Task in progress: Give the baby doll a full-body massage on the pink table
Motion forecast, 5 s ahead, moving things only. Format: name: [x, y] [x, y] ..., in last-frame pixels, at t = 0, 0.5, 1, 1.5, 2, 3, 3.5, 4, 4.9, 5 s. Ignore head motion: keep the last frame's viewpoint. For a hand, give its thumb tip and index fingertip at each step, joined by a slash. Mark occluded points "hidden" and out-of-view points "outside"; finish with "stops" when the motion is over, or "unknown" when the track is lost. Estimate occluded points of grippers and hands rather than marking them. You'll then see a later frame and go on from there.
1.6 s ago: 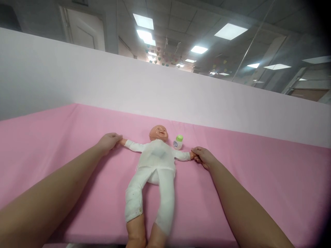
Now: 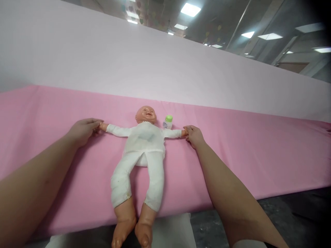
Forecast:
left hand: [103, 123]/[104, 122] [104, 126]/[103, 124] [103, 124]/[99, 127] [103, 127]/[103, 124] [106, 125]/[102, 126] [106, 127]/[105, 123] [105, 123]/[102, 127] [105, 126]/[104, 123] stops
right hand: [186, 126]/[184, 128] [183, 134]/[184, 131] [182, 128]/[184, 134] [184, 132]/[182, 130] [180, 132]/[184, 134] [182, 134]/[182, 132] [182, 129]/[183, 134] stops

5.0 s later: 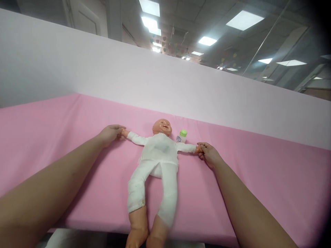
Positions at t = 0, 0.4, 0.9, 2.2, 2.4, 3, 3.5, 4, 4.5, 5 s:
left hand: [126, 131]/[126, 129] [128, 132]/[126, 129] [126, 128]/[123, 131] [145, 145]/[151, 138] [147, 153]/[158, 149] [133, 134]/[130, 133] [149, 143]/[151, 136] [148, 142]/[151, 134] [135, 133]/[132, 131] [147, 152]/[153, 143]
right hand: [198, 145]/[198, 144] [197, 148]/[198, 143] [198, 142]/[197, 148] [182, 149]/[183, 142] [177, 158]/[167, 153] [191, 144]/[193, 142] [182, 149]/[182, 141] [181, 148]/[180, 139] [193, 145]/[193, 139] [177, 156]/[169, 148]

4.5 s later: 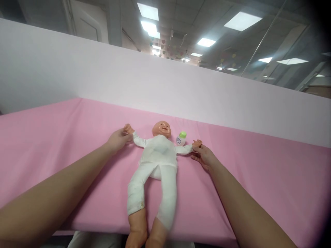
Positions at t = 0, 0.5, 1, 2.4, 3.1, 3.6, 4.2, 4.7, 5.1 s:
left hand: [134, 136]/[132, 134] [147, 155]/[153, 146] [134, 135]/[133, 134] [134, 136]/[132, 134] [149, 153]/[156, 147] [137, 136]/[134, 134] [148, 149]/[150, 143] [146, 142]/[146, 137] [135, 135]/[132, 134]
right hand: [192, 147]/[193, 141] [176, 158]/[168, 151] [191, 143]/[194, 137] [193, 147]/[194, 148] [175, 157]/[169, 149] [193, 145]/[194, 145] [181, 152]/[181, 144] [182, 147]/[184, 140] [191, 148]/[192, 149]

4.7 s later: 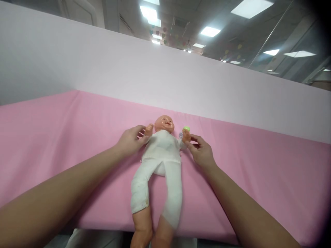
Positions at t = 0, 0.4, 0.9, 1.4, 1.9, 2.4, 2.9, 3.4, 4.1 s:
left hand: [148, 137]/[148, 132] [136, 130]/[133, 128] [151, 151]/[154, 145] [135, 127]/[131, 123] [132, 133]/[134, 132] [151, 186]/[171, 164] [152, 162]/[167, 150] [158, 160]/[165, 145] [152, 161]/[166, 152]
right hand: [187, 142]/[188, 135] [195, 144]/[195, 145] [178, 158]/[171, 150] [198, 137]/[201, 133] [196, 141]/[200, 138] [196, 141]/[201, 137] [188, 141]/[191, 133] [180, 144]/[176, 133] [196, 136]/[200, 133]

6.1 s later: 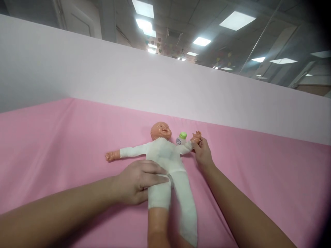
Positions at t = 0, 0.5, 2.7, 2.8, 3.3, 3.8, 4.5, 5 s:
left hand: [158, 188]/[174, 181] [149, 162]/[159, 158] [152, 169]/[163, 162] [150, 164]/[160, 156] [151, 161]/[160, 155] [156, 189]/[171, 184] [150, 166]/[158, 166] [150, 203]/[155, 204]
right hand: [192, 141]/[194, 135] [189, 144]/[192, 139] [191, 144]/[196, 142] [190, 144]/[195, 140] [179, 150]/[179, 141] unknown

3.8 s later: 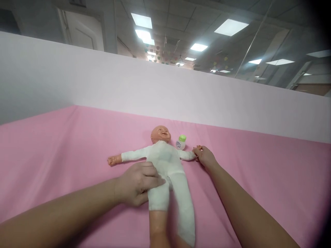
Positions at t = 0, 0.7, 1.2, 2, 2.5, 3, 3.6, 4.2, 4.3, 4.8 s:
baby doll with white cloth body: [163, 163] [164, 164] [164, 163] [151, 160] stops
left hand: [156, 189]/[170, 184] [151, 168]/[158, 168] [151, 204]/[156, 204] [143, 149]/[139, 151] [143, 153]/[134, 142] [143, 150]/[138, 135] [146, 162]/[154, 154] [146, 163]/[160, 145] [147, 163]/[162, 145] [140, 138]/[138, 132]

